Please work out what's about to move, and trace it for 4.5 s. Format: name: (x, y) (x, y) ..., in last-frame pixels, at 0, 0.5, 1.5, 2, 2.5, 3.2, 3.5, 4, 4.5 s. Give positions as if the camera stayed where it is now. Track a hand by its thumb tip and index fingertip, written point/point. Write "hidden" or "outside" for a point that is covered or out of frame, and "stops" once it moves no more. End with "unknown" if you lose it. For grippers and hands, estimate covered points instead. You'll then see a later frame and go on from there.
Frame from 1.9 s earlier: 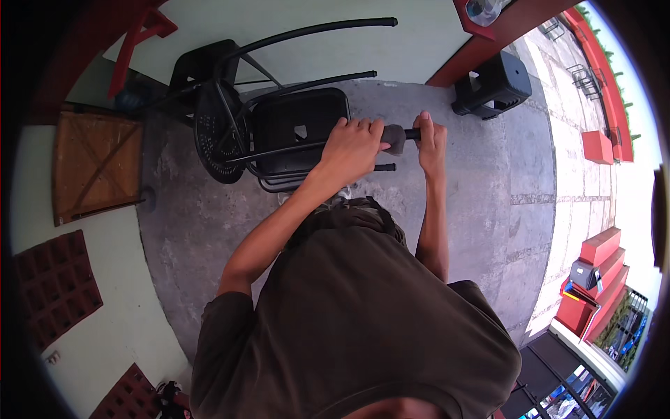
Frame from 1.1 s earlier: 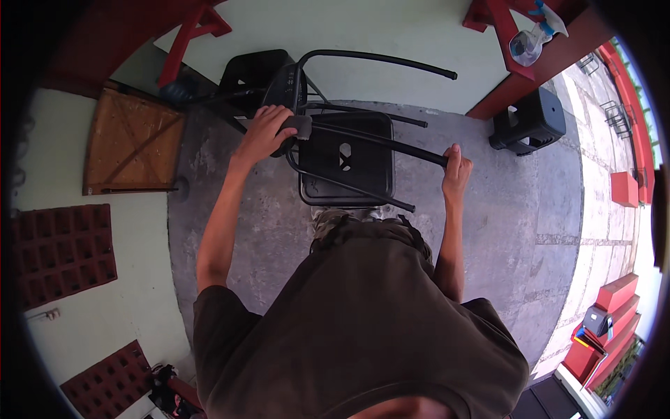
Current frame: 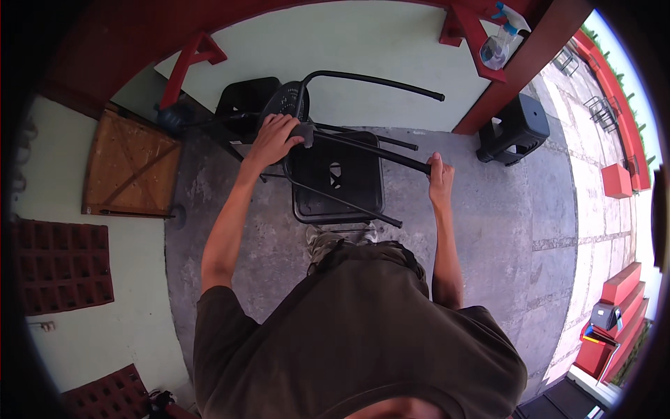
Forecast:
black metal stool with round perforated seat: (293, 109) (292, 120) (281, 113) (283, 169) (284, 174) (310, 191) (307, 191) (279, 196) (278, 191)
gray cleaning cloth: (303, 133) (409, 164) (328, 119) (320, 154) (310, 142) (283, 175) (289, 188) (245, 168) (269, 207)
left hand: (304, 139)/(299, 123) (397, 167)/(395, 150) (315, 121)/(317, 106) (310, 158)/(305, 140) (308, 148)/(302, 133) (285, 178)/(283, 170) (289, 194)/(287, 182) (248, 179)/(247, 167) (270, 210)/(270, 202)
right hand: (438, 153)/(429, 170) (437, 153)/(429, 169) (486, 165)/(474, 176) (508, 173)/(485, 168) (475, 232)/(459, 227) (441, 184)/(427, 214) (416, 186)/(406, 216) (407, 225)/(392, 247) (376, 236)/(360, 253)

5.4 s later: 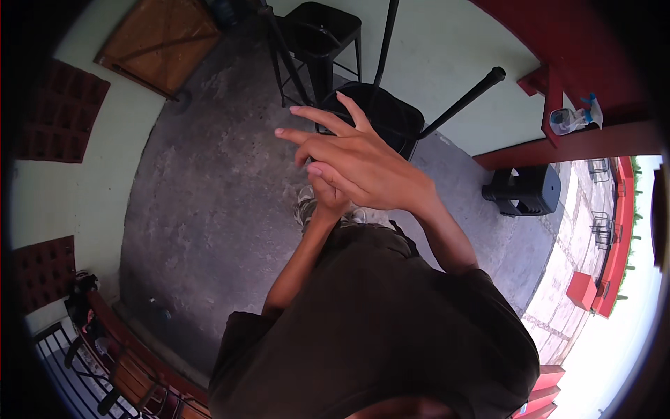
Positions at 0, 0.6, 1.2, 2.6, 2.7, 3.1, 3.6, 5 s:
black metal stool with round perforated seat: (366, 117) (367, 124) (370, 123) (363, 128) (374, 129) (368, 133) (371, 124) (367, 129)
gray cleaning cloth: hidden hidden hidden hidden hidden hidden (348, 170) (328, 191)
left hand: (349, 168)/(348, 151) (342, 172)/(338, 159) (342, 164)/(339, 156) (343, 174)/(341, 163) (343, 172)/(342, 162) (331, 167)/(330, 151) (354, 171)/(351, 164) (333, 195)/(329, 186)
right hand: (319, 165)/(311, 161) (304, 168)/(297, 162) (307, 168)/(297, 161) (313, 175)/(301, 173) (315, 171)/(308, 171) (308, 178)/(297, 175) (323, 166)/(324, 174) (495, 77)/(498, 59)

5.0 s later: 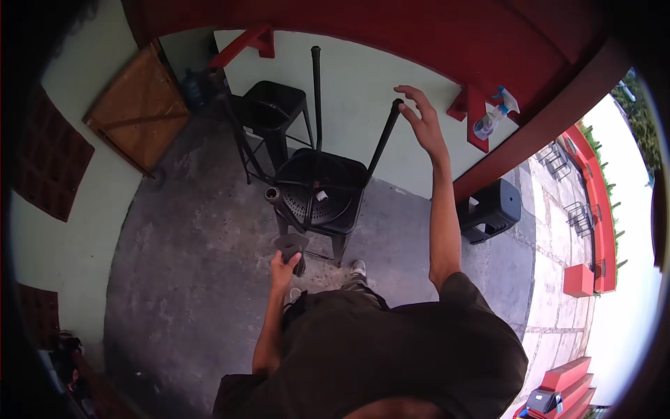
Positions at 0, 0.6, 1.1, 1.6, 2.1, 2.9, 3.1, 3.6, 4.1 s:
black metal stool with round perforated seat: (316, 189) (316, 194) (300, 196) (306, 197) stops
gray cleaning cloth: (292, 249) (259, 228) (339, 212) (347, 195) (340, 231) (354, 180) (355, 189) (337, 231) (356, 179)
left hand: (296, 253)/(293, 245) (256, 217)/(250, 222) (352, 226)/(341, 210) (359, 202)/(356, 185) (343, 235)/(343, 226) (367, 189)/(368, 175) (365, 196)/(365, 182) (340, 238)/(342, 229) (368, 187)/(370, 173)
right hand: (398, 107)/(398, 91) (387, 167)/(382, 153) (356, 194)/(352, 177) (366, 188)/(362, 169) (372, 184)/(371, 168) (369, 179)/(367, 163) stops

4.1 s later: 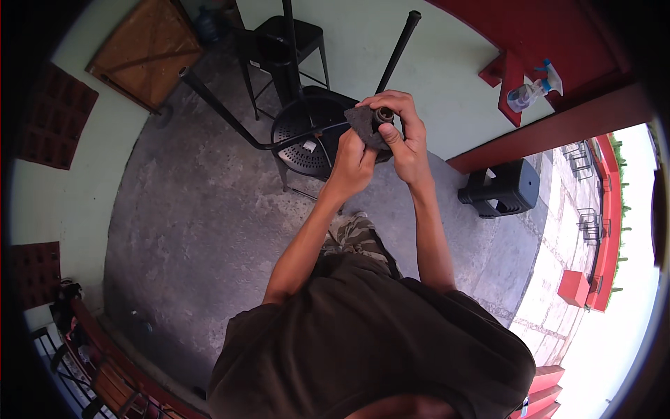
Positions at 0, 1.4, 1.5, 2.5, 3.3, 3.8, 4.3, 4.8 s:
black metal stool with round perforated seat: (314, 133) (320, 134) (319, 134) (328, 138) (342, 120) (359, 112) (386, 100) (367, 111)
gray cleaning cloth: (363, 125) (354, 160) (352, 163) (355, 143) (335, 143) (331, 152) (229, 162) (363, 113)
left hand: (376, 136)/(381, 121) (361, 161)/(364, 152) (356, 166)/(359, 158) (361, 150)/(362, 144) (352, 149)/(350, 135) (337, 152)/(331, 140) (239, 154)/(225, 148) (379, 111)/(375, 105)
right hand: (378, 122)/(373, 103) (382, 121)/(377, 105) (381, 121)/(376, 105) (374, 122)/(372, 102) (375, 124)/(365, 104) (408, 40)/(408, 20) (408, 93)/(399, 73) (399, 97)/(388, 84)

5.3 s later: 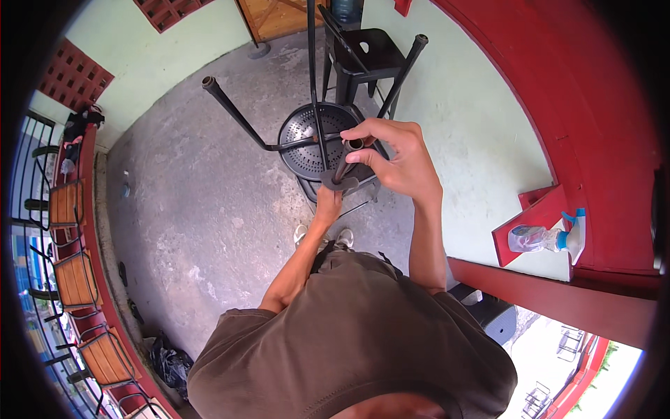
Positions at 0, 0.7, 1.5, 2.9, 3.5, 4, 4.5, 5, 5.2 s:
black metal stool with round perforated seat: (318, 140) (323, 153) (326, 148) (300, 139) (304, 140) (289, 140) (296, 139) (271, 128) (277, 120)
gray cleaning cloth: (338, 181) (339, 152) (339, 193) (359, 184) (352, 194) (366, 175) (365, 193) (326, 185) (307, 151)
left hand: (339, 181)/(341, 173) (355, 161)/(357, 153) (342, 194)/(345, 187) (361, 187)/(367, 180) (353, 196)/(358, 193) (365, 178)/(370, 172) (364, 196)/(371, 191) (324, 183)/(335, 175) (296, 141)/(309, 136)
right hand: (353, 156)/(350, 136) (350, 155)/(344, 137) (359, 165)/(357, 145) (366, 156)/(371, 144) (387, 170)/(393, 159) (366, 150)/(374, 139) (386, 174)/(394, 164) (367, 158)/(377, 147) (376, 169)/(375, 153)

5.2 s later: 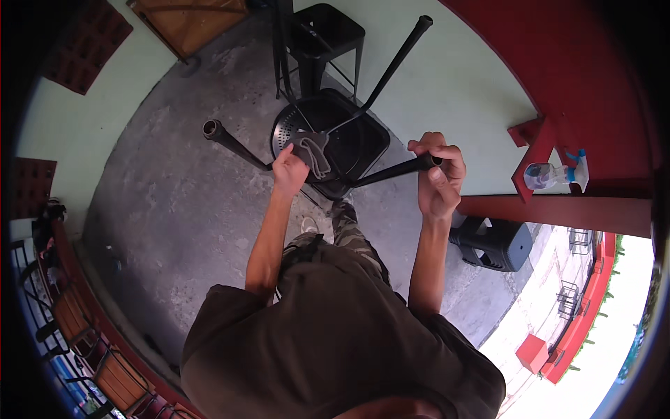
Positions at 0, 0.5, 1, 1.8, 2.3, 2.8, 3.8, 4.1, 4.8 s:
gray cleaning cloth: (311, 153) (303, 109) (330, 174) (306, 152) (301, 178) (307, 174) (302, 175) (322, 190) (326, 193)
left hand: (297, 147)/(307, 137) (305, 118)/(301, 99) (341, 189)/(336, 160) (320, 168)/(324, 142) (300, 192)/(292, 170) (325, 186)/(318, 163) (323, 190)/(312, 168) (330, 211)/(328, 188) (335, 208)/(329, 188)
right hand: (438, 167)/(430, 151) (341, 133)/(334, 124) (329, 141)/(323, 126) unknown

